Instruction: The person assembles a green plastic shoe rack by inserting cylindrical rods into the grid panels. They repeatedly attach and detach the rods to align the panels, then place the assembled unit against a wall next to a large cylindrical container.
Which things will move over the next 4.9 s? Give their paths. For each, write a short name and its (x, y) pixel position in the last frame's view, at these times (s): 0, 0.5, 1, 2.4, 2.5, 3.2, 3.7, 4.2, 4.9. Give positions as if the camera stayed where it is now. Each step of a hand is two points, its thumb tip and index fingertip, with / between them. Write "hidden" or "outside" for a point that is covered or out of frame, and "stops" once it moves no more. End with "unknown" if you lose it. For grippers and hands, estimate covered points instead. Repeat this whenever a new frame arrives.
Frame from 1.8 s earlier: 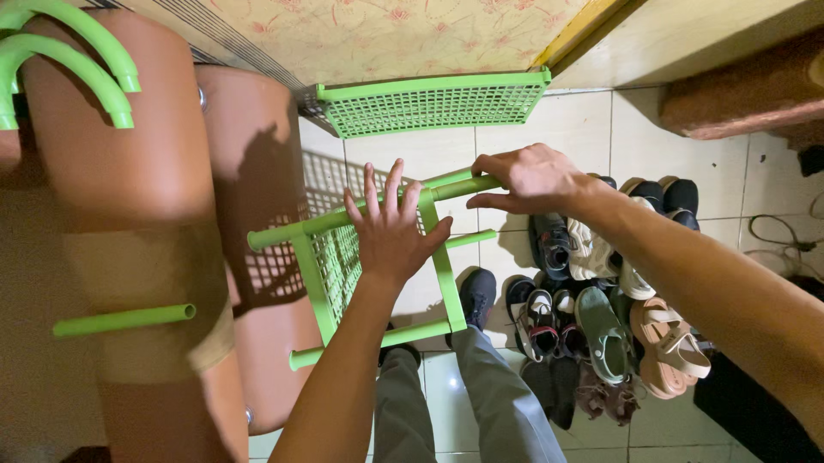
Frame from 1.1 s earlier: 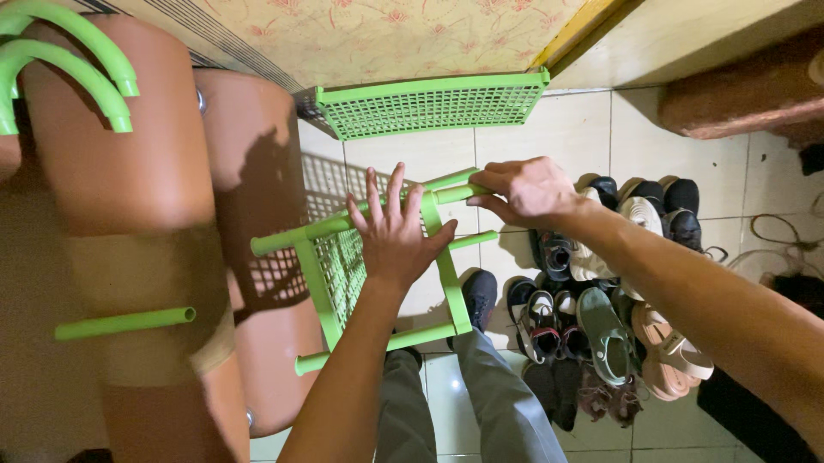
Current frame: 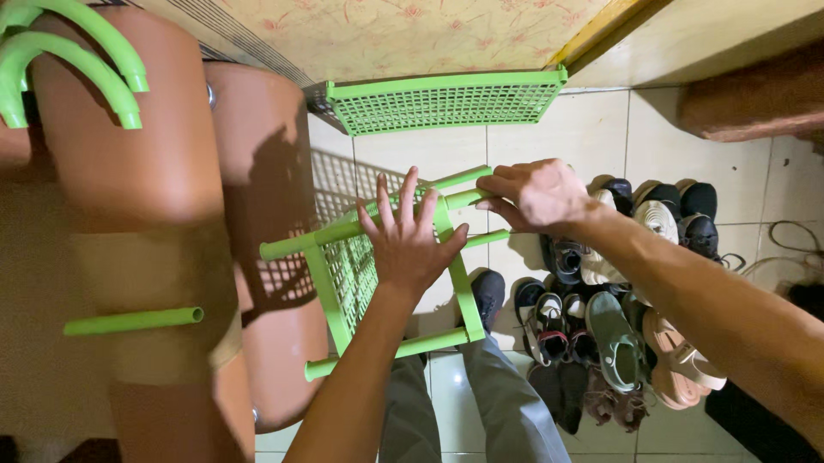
green plastic shoe rack frame: (385, 279) (388, 280) (387, 281) (385, 274) (386, 270) (400, 241) (397, 223) (386, 213) (386, 213)
straight green plastic rod: (492, 192) (501, 186) (495, 191) (492, 182) (495, 179) (524, 165) (529, 148) (527, 134) (527, 134)
straight green plastic rod: (134, 322) (134, 322) (134, 322) (134, 322) (134, 322) (134, 322) (134, 322) (134, 322) (296, 291)
left hand: (465, 228)/(430, 192) (462, 226)/(431, 195) (465, 229)/(431, 195) (460, 233)/(409, 185) (427, 254)/(379, 213) (358, 298)/(342, 252) (353, 273)/(327, 230) (188, 318)/(164, 276) (296, 313)/(279, 292)
right hand: (479, 206)/(481, 186) (483, 204)/(488, 182) (470, 204)/(484, 190) (473, 199)/(481, 161) (483, 219)/(498, 182) (460, 279)/(471, 230) (447, 257)/(474, 212) (259, 308)/(256, 276) (290, 326)/(290, 274)

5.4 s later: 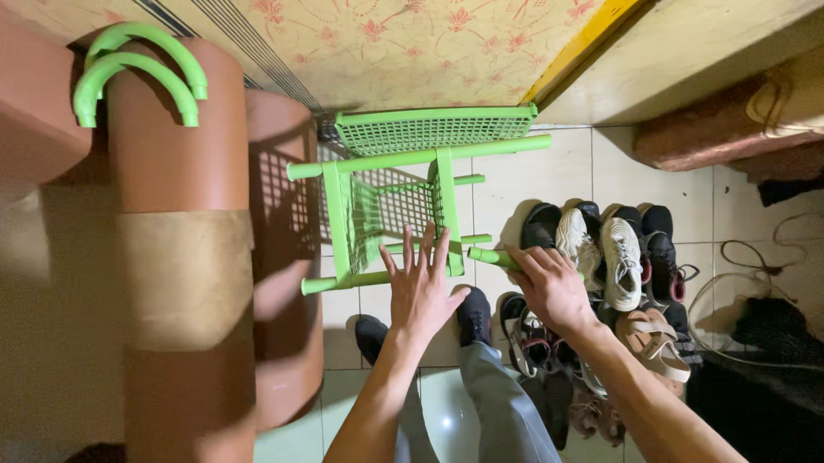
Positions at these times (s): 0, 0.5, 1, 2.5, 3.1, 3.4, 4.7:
left hand: (467, 289)/(443, 228) (470, 278)/(460, 224) (470, 281)/(460, 225) (457, 272)/(462, 223) (450, 272)/(464, 224) (467, 279)/(463, 225) (469, 277)/(461, 223)
right hand: (510, 272)/(509, 243) (517, 281)/(515, 262) (510, 279)/(510, 259) (499, 276)/(505, 265) (500, 278)/(501, 263) (498, 278)/(500, 260) (502, 279)/(507, 260)

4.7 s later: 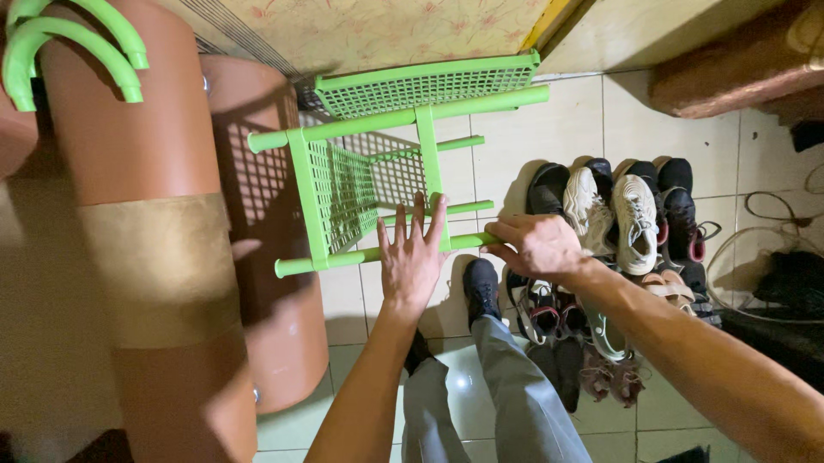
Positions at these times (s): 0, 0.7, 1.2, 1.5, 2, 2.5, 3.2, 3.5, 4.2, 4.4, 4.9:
green plastic shoe rack frame: (369, 190) (369, 195) (369, 193) (365, 187) (370, 187) (372, 192) (367, 197) (373, 204) (410, 203) (405, 203) (397, 194)
straight green plastic rod: (491, 103) (491, 103) (491, 103) (491, 103) (491, 103) (491, 103) (491, 114) (492, 120) (467, 139) (438, 149) (389, 151)
straight green plastic rod: (497, 238) (499, 242) (497, 239) (495, 235) (498, 238) (495, 240) (501, 252) (501, 264) (486, 284) (469, 294) (438, 290)
left hand: (451, 252)/(438, 195) (447, 256)/(439, 201) (435, 245)/(436, 201) (445, 256)/(437, 200) (428, 237)/(438, 199) (469, 257)/(432, 202) (455, 238)/(423, 202) (451, 250)/(421, 209) (436, 265)/(409, 221) (411, 266)/(383, 223) (393, 259)/(364, 202)
right hand: (483, 254)/(489, 232) (485, 254)/(495, 236) (478, 250)/(491, 236) (480, 251)/(489, 234) (476, 246)/(488, 241) (445, 171)/(434, 161) (436, 182)/(431, 155) (432, 192)/(434, 161) (411, 218)/(436, 166) (387, 221)/(417, 171) (386, 209)/(390, 173)

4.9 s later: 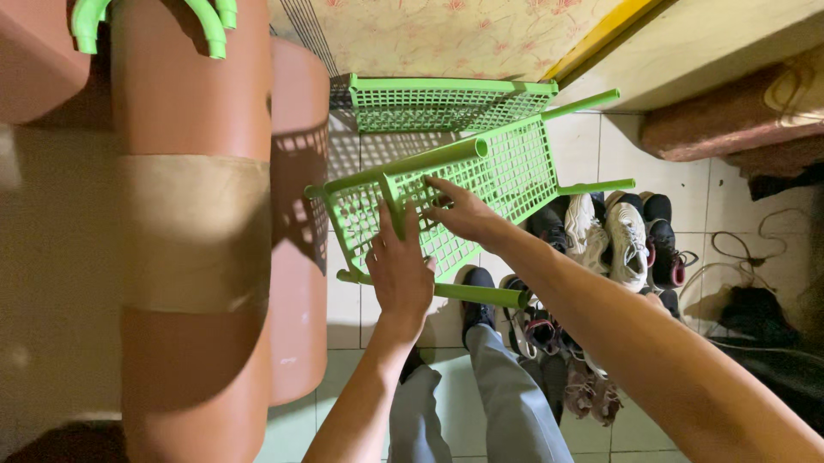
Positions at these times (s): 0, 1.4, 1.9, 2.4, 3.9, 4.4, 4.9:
green plastic shoe rack frame: (438, 199) (436, 204) (440, 201) (454, 187) (412, 170) (410, 169) (415, 164)
straight green plastic rod: (438, 157) (400, 170) (394, 181) (348, 145) (307, 95) stops
straight green plastic rod: (479, 295) (472, 308) (464, 319) (384, 272) (316, 198) stops
green plastic grid panel: (448, 104) (448, 104) (448, 104) (448, 104) (448, 104) (448, 104) (421, 83)
left hand: (431, 262)/(409, 204) (439, 234)/(440, 197) (439, 239)/(443, 203) (410, 231)/(417, 184) (480, 159)/(527, 128) (472, 154)/(524, 131) (439, 89)/(434, 69)
right hand: (425, 213)/(427, 179) (502, 203)/(475, 167) (507, 212)/(480, 173) (504, 187)/(470, 157) (515, 210)/(547, 139) (519, 191)/(547, 137) (520, 190)/(541, 143)

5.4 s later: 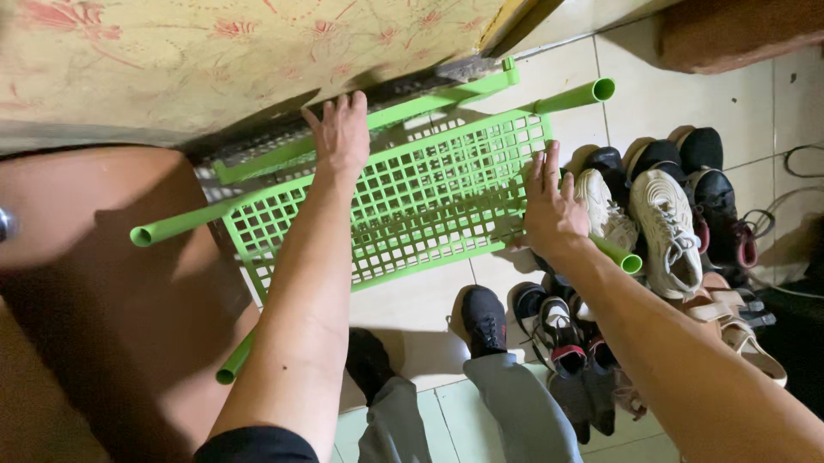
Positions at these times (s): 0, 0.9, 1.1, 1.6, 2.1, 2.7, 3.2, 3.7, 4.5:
green plastic shoe rack frame: (389, 206) (386, 243) stops
green plastic grid panel: (367, 123) (340, 152) (330, 182) (301, 363) (380, 364) (417, 290) (339, 338) (340, 338) (375, 309)
left hand: (356, 117)/(359, 94) (331, 150)/(349, 114) (325, 159)/(342, 120) (333, 194)/(344, 139) (385, 215)/(408, 151) (197, 284)/(131, 256) (287, 367)/(220, 327) (297, 371)/(232, 333) (295, 385)/(233, 359)
right hand: (512, 252)/(541, 156) (457, 267)/(473, 204) (428, 254)/(433, 192) (423, 266)/(377, 235) (443, 278)/(388, 252) (472, 284)/(433, 223) (452, 303)/(410, 243) (452, 305)/(408, 246) (459, 301)/(409, 237)

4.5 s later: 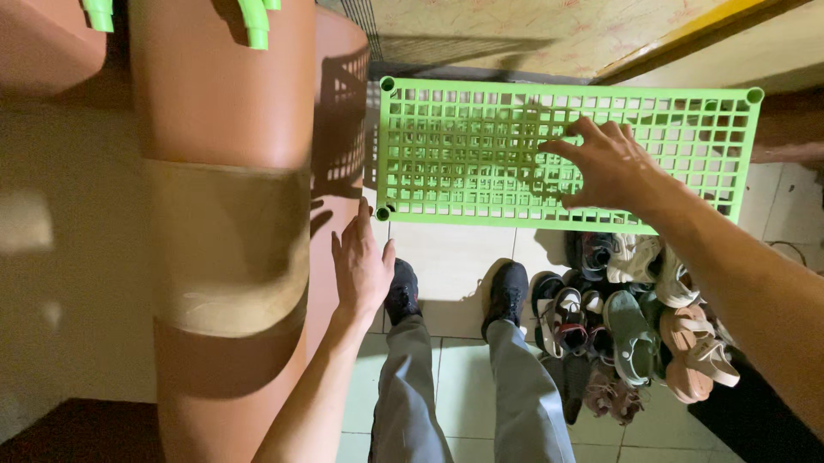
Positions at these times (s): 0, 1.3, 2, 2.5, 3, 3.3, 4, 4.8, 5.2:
green plastic grid panel: (561, 154) (560, 159) (558, 153) (553, 152) (535, 140) (538, 138) (537, 133) (529, 137) (545, 149)
left hand: (394, 244)/(361, 201) (402, 198)/(371, 157) (421, 125)/(378, 75) (516, 161)/(498, 112) (636, 163)/(648, 102) (648, 149)/(679, 90) (638, 156)/(689, 85) (629, 158)/(676, 95) (670, 243)/(681, 200)
right hand: (559, 210)/(538, 150) (554, 213)/(534, 151) (549, 213)/(528, 151) (557, 203)/(537, 146) (728, 142)/(739, 129) (715, 118)/(726, 92) (691, 98)/(695, 87) (700, 105)/(704, 83) (695, 232)/(690, 206)

